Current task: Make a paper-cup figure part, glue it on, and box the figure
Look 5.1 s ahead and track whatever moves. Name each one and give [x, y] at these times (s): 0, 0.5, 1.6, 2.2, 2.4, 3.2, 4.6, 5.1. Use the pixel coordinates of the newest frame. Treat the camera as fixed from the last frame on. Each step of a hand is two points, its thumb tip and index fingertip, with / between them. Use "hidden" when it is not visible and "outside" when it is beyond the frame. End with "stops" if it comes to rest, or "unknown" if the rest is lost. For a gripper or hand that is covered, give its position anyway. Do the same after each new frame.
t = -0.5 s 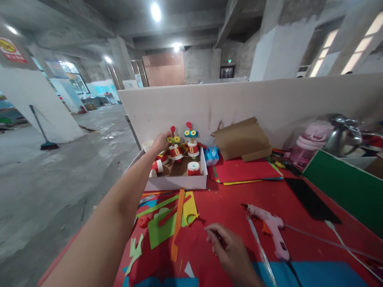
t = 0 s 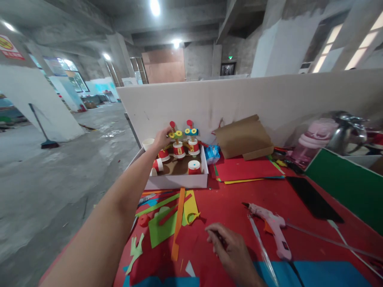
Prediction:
green-faced paper-cup figure: [177, 143] [181, 148] [183, 148] [177, 145] [177, 146] [174, 149] stops
left hand: [171, 138]/[173, 134] [176, 141]/[180, 135] [181, 142]/[183, 137] [174, 140]/[176, 135] [175, 141]/[175, 136] [179, 220]/[164, 238] unknown
right hand: [210, 231]/[205, 234] [210, 231]/[206, 236] [211, 161]/[211, 165] [178, 160]/[176, 162] [182, 167]/[179, 169] [227, 252]/[220, 254] [234, 259]/[235, 266] [230, 254]/[236, 268]

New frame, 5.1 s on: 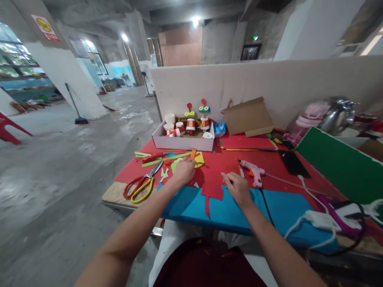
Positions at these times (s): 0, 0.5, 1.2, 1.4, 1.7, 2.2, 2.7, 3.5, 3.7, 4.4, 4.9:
yellow paper piece: [198, 159] [216, 151] [216, 159] stops
red paper scrap with a thin tail: [208, 199] [208, 199] [208, 199] [208, 199] [208, 199] [208, 199] [203, 199] [183, 210] [159, 221] hidden hidden
small red paper rectangle: hidden hidden hidden hidden hidden hidden hidden hidden [185, 199] [187, 197] [190, 205]
left hand: [192, 169]/[196, 168] [212, 155]/[210, 152] [193, 178]/[195, 180] [190, 182]/[196, 179] [192, 179]/[198, 178] [189, 174]/[191, 178] [194, 192]/[198, 194] [180, 209]/[185, 206] [155, 186]/[161, 189] [168, 178]/[171, 179] [180, 210]/[185, 211]
right hand: [223, 174]/[225, 185] [221, 175]/[225, 186] [222, 175]/[224, 184] [222, 175]/[223, 183] [225, 174]/[223, 181] [211, 191]/[213, 184] [221, 188]/[216, 188] [208, 184]/[201, 183] [208, 185]/[202, 185] [189, 203]/[188, 199] [194, 195]/[194, 197]

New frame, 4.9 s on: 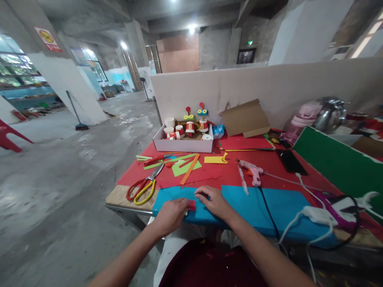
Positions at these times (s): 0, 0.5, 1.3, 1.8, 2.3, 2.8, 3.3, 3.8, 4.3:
light green paper sheet: [184, 167] [184, 167] [184, 167] [184, 167] [188, 166] [188, 153] [193, 160] stops
orange paper strip: [190, 168] [190, 168] [190, 170] [198, 175] stops
left hand: [182, 210]/[187, 211] [167, 195]/[168, 201] [184, 164]/[184, 165] [168, 157]/[172, 157] [177, 162]/[182, 164] [177, 153]/[181, 152] [176, 145]/[178, 148] [158, 182]/[156, 186] [177, 160]/[178, 161]

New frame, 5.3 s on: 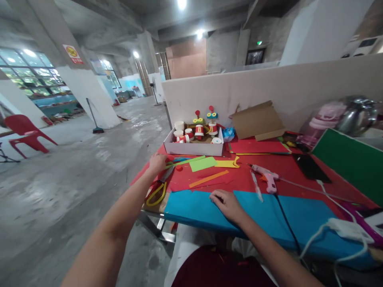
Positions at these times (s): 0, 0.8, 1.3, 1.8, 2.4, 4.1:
blue paper offcut: [181, 160] [181, 160] [181, 160] [188, 160] [195, 152] [210, 175]
left hand: [165, 161]/[166, 162] [175, 155]/[176, 153] unknown
right hand: [210, 196]/[210, 202] [211, 195]/[210, 201] [210, 195]/[209, 201] [210, 196]/[209, 201] [214, 182]/[211, 181] [218, 177]/[215, 178]

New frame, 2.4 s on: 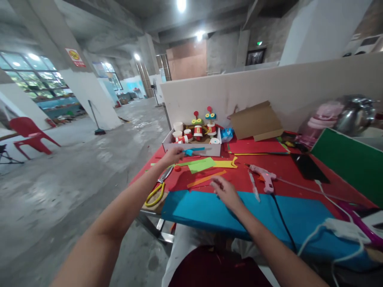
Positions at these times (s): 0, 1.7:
blue paper offcut: [193, 151] [210, 175]
left hand: [185, 154]/[186, 158] [176, 163]/[173, 159]

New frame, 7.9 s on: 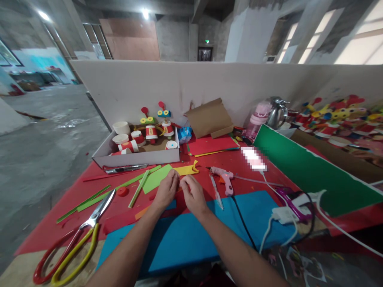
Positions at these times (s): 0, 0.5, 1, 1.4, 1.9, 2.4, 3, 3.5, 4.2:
translucent white pen: [216, 191] [216, 191] [216, 191] [216, 191] [216, 191] [216, 191] [216, 191] [216, 191] [192, 184]
left hand: [178, 174]/[178, 181] [181, 176]/[177, 183] [180, 175]/[178, 182] [179, 175]/[178, 181] [181, 175]/[178, 180] [176, 172]/[174, 178] [181, 176]/[187, 176] [204, 186]/[204, 190] [183, 185]/[182, 186]
right hand: [182, 180]/[181, 189] [177, 182]/[182, 194] [179, 181]/[184, 193] [179, 181]/[184, 193] [179, 181]/[185, 193] [175, 184]/[180, 193] [175, 190]/[173, 201] [172, 220]/[167, 223] [227, 184]/[227, 183]

